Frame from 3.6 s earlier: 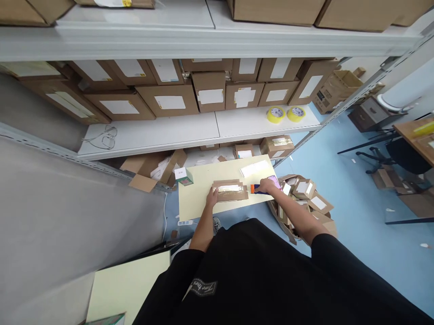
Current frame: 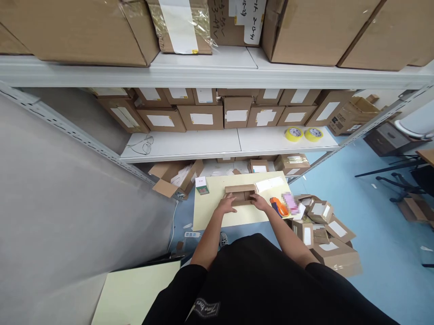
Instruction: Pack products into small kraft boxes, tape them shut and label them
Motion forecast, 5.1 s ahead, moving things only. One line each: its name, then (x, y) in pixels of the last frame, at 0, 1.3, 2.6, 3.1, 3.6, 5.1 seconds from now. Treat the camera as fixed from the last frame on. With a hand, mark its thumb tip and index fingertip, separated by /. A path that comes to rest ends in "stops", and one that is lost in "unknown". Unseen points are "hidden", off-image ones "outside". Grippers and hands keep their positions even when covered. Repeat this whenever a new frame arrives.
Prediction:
small kraft box: (240, 195) (240, 198) (239, 206) (212, 300) outside outside
left hand: (237, 211)/(236, 198) (243, 218)/(241, 205) (237, 222)/(236, 222) unknown
right hand: (252, 201)/(251, 194) (247, 203)/(245, 186) (246, 210)/(243, 193) (205, 294)/(190, 276) outside outside

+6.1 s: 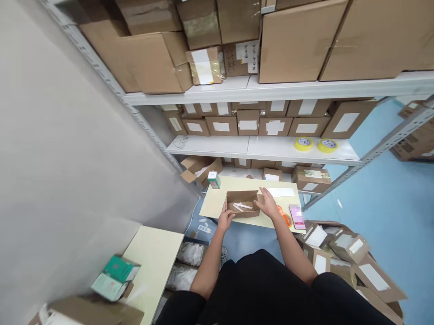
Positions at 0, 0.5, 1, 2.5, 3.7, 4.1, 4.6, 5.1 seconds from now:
small kraft box: (243, 204) (239, 193) (239, 193) (238, 194) (229, 216) (198, 253) outside outside
green and white product carton: (214, 180) (214, 180) (213, 179) (240, 191) (227, 216) (199, 250) outside outside
bunch of white packing strips: (241, 207) (236, 193) hidden hidden hidden hidden hidden hidden
left hand: (234, 215)/(235, 213) (231, 200)/(233, 197) unknown
right hand: (256, 200)/(259, 188) (240, 186)/(243, 176) (215, 183)/(219, 176) (246, 196)/(250, 183) (230, 210)/(225, 200) (193, 237)/(187, 227) outside outside

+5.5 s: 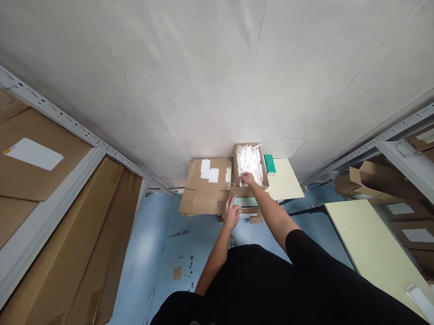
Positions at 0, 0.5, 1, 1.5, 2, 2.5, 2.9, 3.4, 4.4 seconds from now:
small kraft box: (245, 204) (248, 204) (262, 203) (316, 213) (373, 236) (394, 241) (385, 240) (382, 243) (387, 243)
green and white product carton: (245, 202) (249, 202) (263, 203) (322, 215) (379, 239) (400, 241) (393, 239) (389, 243) (394, 242)
bunch of white packing strips: (244, 178) (253, 173) (264, 200) (323, 213) (380, 236) (402, 240) (395, 239) (390, 242) hidden
left hand: (239, 211)/(241, 210) (240, 212)/(243, 211) (258, 211)/(259, 212) (310, 219)/(309, 219) (361, 233)/(360, 234) (379, 233)/(380, 234) (374, 225)/(369, 217) (368, 235)/(373, 232) (381, 232)/(399, 229)
right hand: (236, 176)/(240, 175) (250, 174)/(251, 170) (269, 204)/(267, 195) (338, 221)/(342, 208) (400, 260)/(411, 256) (406, 256)/(422, 257) (401, 261)/(417, 268) (411, 276)/(407, 281) (399, 262)/(405, 267)

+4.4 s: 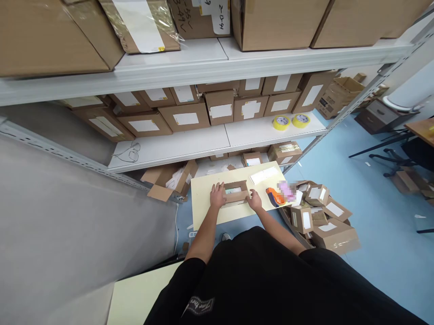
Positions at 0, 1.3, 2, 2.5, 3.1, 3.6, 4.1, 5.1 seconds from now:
orange and blue tape dispenser: (275, 197) (273, 193) (260, 192) (246, 191) (248, 191) (248, 190) (246, 190) (243, 192)
left hand: (227, 198)/(223, 183) (230, 196)/(227, 189) (230, 198)/(230, 190) (231, 198)/(230, 190) (245, 186)/(245, 185) (244, 185)/(243, 186) (234, 186)/(235, 186) (215, 196)/(217, 196)
right hand: (247, 196)/(249, 190) (270, 198)/(275, 194) unknown

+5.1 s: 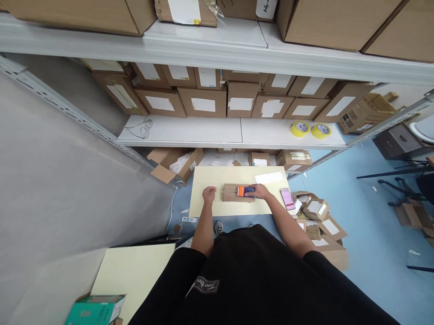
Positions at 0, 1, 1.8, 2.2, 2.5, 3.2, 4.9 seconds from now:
small kraft box: (236, 194) hidden (245, 192) (243, 192) (230, 190) (235, 193) hidden
orange and blue tape dispenser: (245, 191) (243, 191) (265, 191) (273, 193) (244, 188) (239, 190) (237, 189)
right hand: (245, 194)/(250, 193) (241, 195)/(248, 191) (264, 195)/(270, 189) (270, 195)/(278, 191) (243, 191)/(252, 189) (240, 190)/(246, 188) (235, 192)/(243, 187)

